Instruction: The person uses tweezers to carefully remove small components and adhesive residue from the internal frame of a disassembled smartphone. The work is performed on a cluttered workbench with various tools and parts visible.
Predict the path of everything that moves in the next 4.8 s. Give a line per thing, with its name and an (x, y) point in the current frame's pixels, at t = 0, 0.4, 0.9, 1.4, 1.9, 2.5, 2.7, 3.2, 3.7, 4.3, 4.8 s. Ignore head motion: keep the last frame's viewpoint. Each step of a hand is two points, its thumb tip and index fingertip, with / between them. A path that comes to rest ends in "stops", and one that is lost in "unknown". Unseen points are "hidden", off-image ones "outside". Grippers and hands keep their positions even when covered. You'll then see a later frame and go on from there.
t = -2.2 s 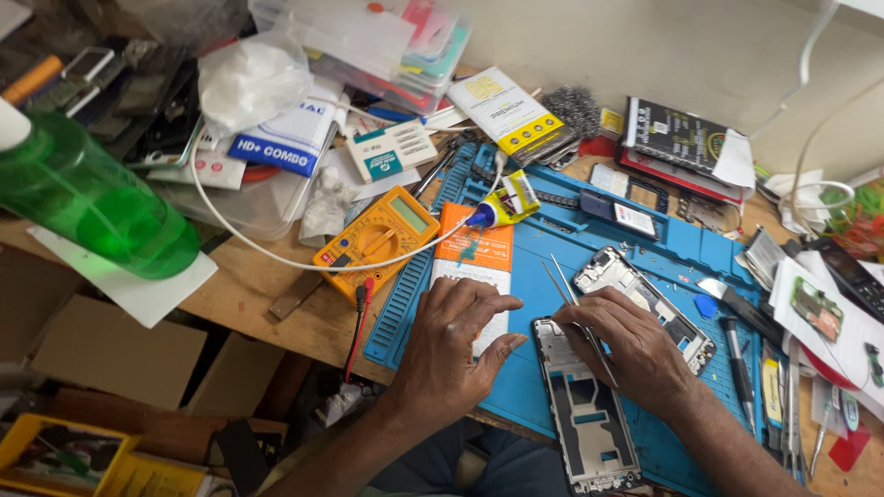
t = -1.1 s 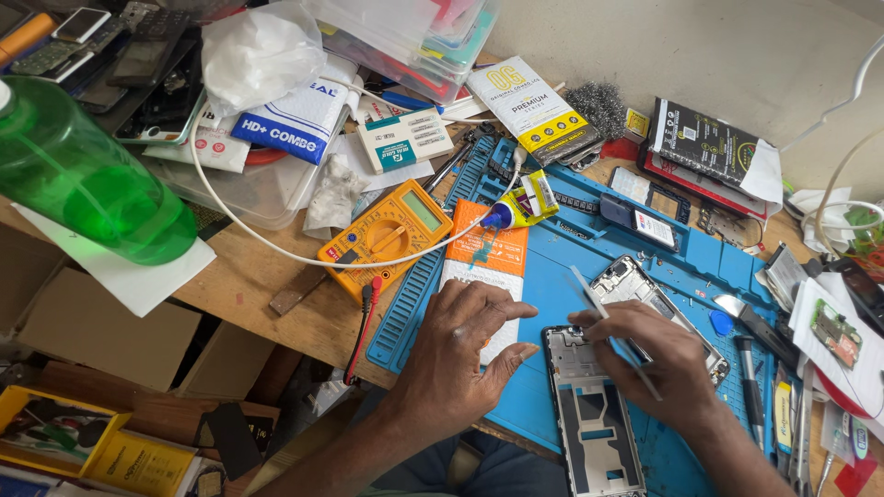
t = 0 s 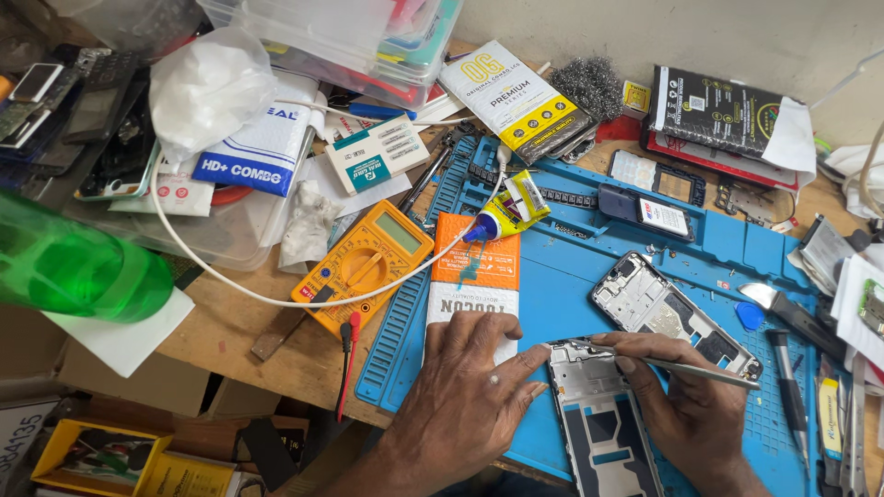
metal tweezers: (670, 366) (662, 368) (660, 369) (655, 371) (652, 369) (652, 367) (658, 364) (654, 363) (657, 367) (650, 370) (647, 370)
right hand: (624, 362)/(621, 344) (620, 363)/(618, 344) (615, 366)/(613, 348) (613, 368)/(608, 349) (611, 369)/(605, 348) (610, 364)/(608, 344) (615, 363)/(613, 343) (612, 361)/(611, 344) (615, 362)/(613, 345) (609, 366)/(604, 347) (606, 368)/(601, 349)

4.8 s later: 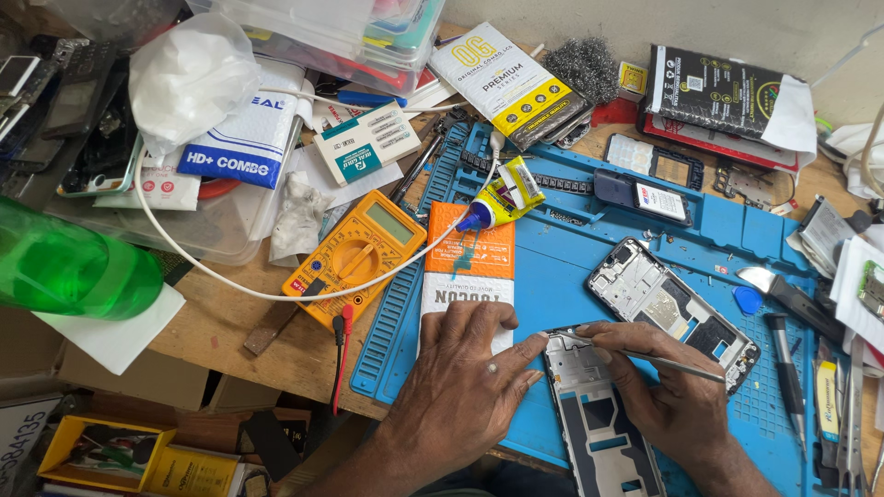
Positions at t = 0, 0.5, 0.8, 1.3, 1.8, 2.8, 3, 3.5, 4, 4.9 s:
metal tweezers: (646, 358) (654, 351) (649, 354) (649, 356) (647, 360) (662, 323) (653, 317) (653, 316) (720, 360) (700, 368)
left hand: (537, 386)/(541, 339) (537, 385)/(541, 338) (537, 385)/(541, 338) (536, 386)/(542, 337) (535, 386)/(541, 337) (531, 368)/(535, 334) (529, 366)/(534, 332) (565, 350)/(555, 328) (570, 349)/(571, 339) (563, 354)/(566, 325)
right hand: (605, 356)/(600, 337) (614, 351)/(612, 333) (608, 353)/(605, 334) (604, 354)/(604, 335) (602, 356)/(599, 338) (614, 334)/(631, 308) (608, 320)/(626, 300) (606, 316)/(627, 295) (654, 354)/(689, 328) (651, 366)/(667, 348)

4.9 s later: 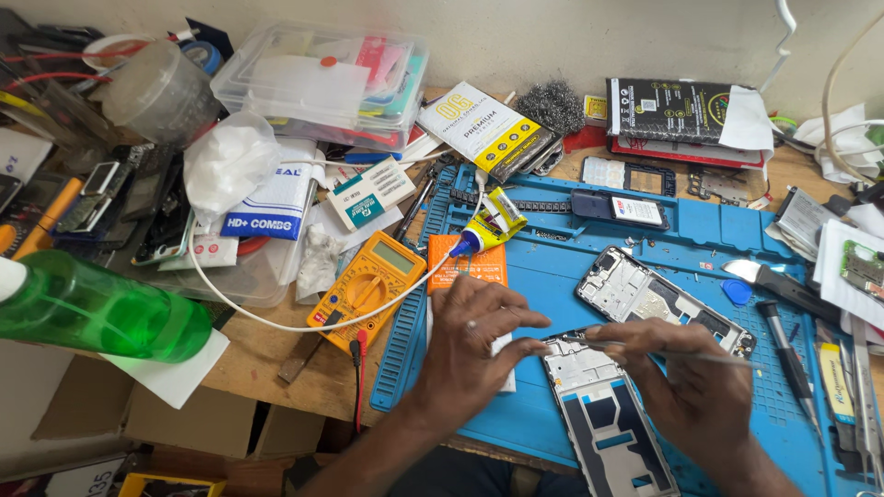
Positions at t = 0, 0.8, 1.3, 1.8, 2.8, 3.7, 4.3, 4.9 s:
metal tweezers: (667, 352) (619, 328) stops
left hand: (546, 353)/(544, 325) (519, 363)/(524, 336) (538, 381)/(543, 341) (535, 369)/(529, 335) stops
right hand: (625, 355)/(635, 336) (592, 336)/(590, 327) (590, 342)/(585, 334) (599, 340)/(601, 331) (596, 336)/(598, 326) (593, 337)/(594, 330) (600, 333)/(605, 321) (597, 336)/(599, 326)

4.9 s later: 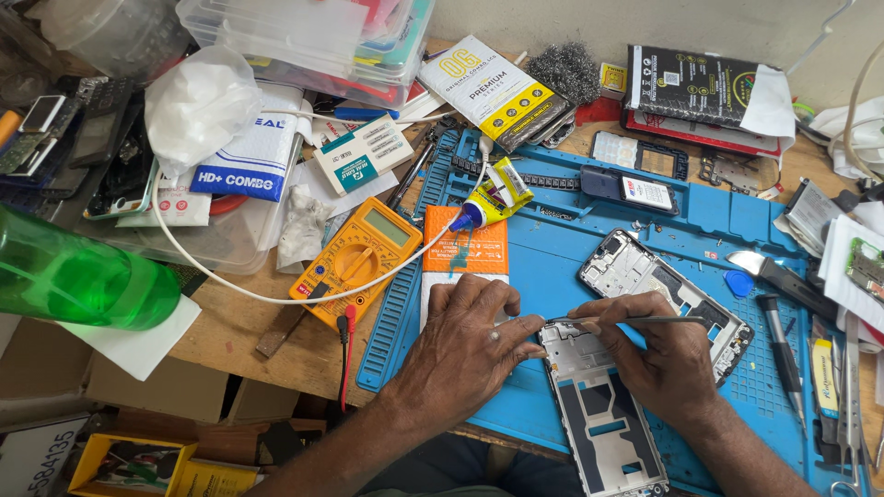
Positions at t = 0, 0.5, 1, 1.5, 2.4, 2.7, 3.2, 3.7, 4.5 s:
metal tweezers: (633, 320) (750, 437) (689, 489) (849, 495) (694, 392) (689, 391) (688, 387) (693, 388) (698, 389)
smartphone internal frame: (599, 403) (599, 403) (617, 412) (597, 422) (590, 425) stops
left hand: (540, 364)/(538, 327) (532, 360)/(539, 331) (574, 363)/(572, 339) (584, 362)/(591, 338) (580, 357)/(583, 335) stops
right hand: (603, 325)/(607, 315) (707, 439)/(712, 386) (582, 477)/(651, 449) (836, 476)/(792, 407) (631, 378)/(629, 355) stops

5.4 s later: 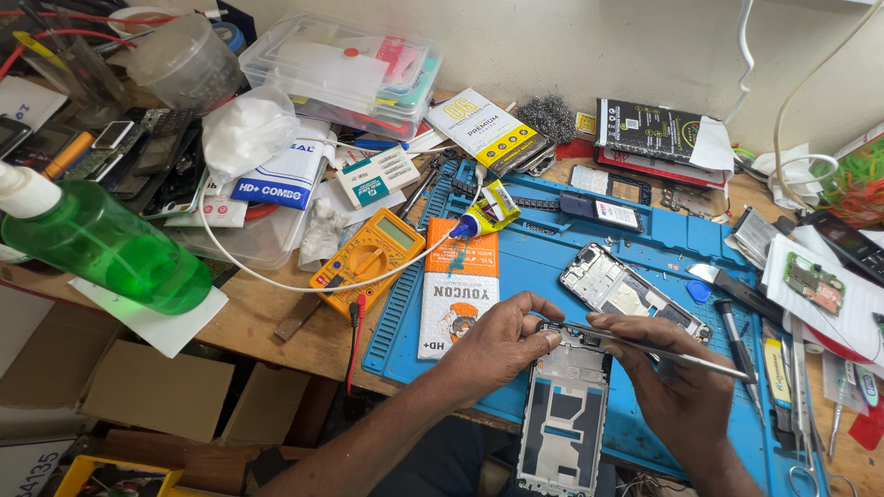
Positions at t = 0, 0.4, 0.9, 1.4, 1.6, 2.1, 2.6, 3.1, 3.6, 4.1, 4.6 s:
metal tweezers: (656, 351) (638, 379) (656, 367) (636, 336) (630, 333) (618, 331) (620, 336) (641, 358) stops
left hand: (559, 337)/(560, 323) (556, 340)/(558, 323) (557, 338)/(560, 323) (557, 337)/(561, 322) (557, 337)/(561, 322) (555, 337)/(561, 323) (553, 331)/(555, 324) (553, 332)/(557, 326) (547, 322)/(560, 325) stops
right hand: (611, 348)/(613, 327) (597, 363)/(601, 343) (609, 356)/(612, 339) (606, 338)/(607, 326) (598, 339)/(602, 325) (591, 340)/(593, 325) (595, 344)/(599, 327) (601, 352)/(615, 340) stops

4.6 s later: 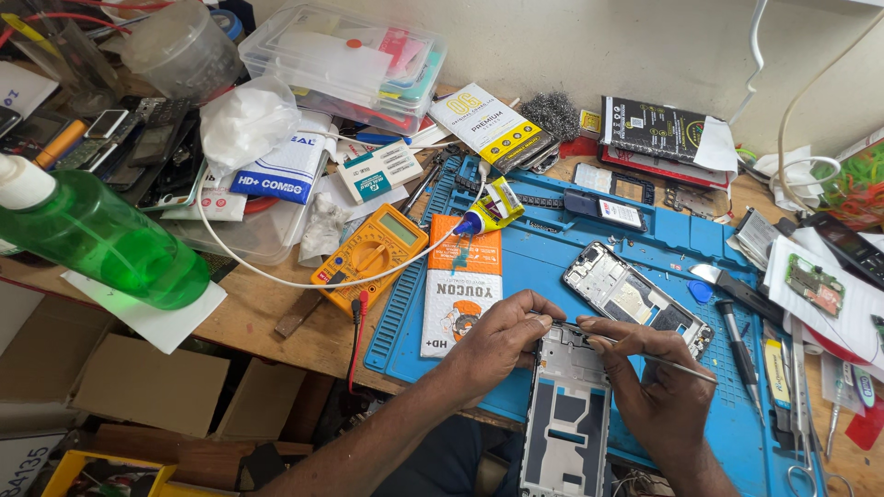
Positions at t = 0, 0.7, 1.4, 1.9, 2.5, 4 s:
metal tweezers: (642, 353) (640, 352) (650, 354) (650, 352) (645, 353) (701, 352)
smartphone internal frame: (566, 409) (565, 409) (565, 409) (566, 409) (564, 409) (564, 318)
left hand: (545, 319)/(561, 322) (545, 318)/(561, 322) (545, 316)/(561, 322) (544, 317)/(560, 322) (544, 318)/(560, 321) (483, 305)/(484, 266)
right hand: (604, 346)/(621, 341) (598, 344)/(617, 340) (606, 343)/(629, 338) (604, 345)/(625, 338) (601, 345)/(622, 339) (643, 333)/(676, 339)

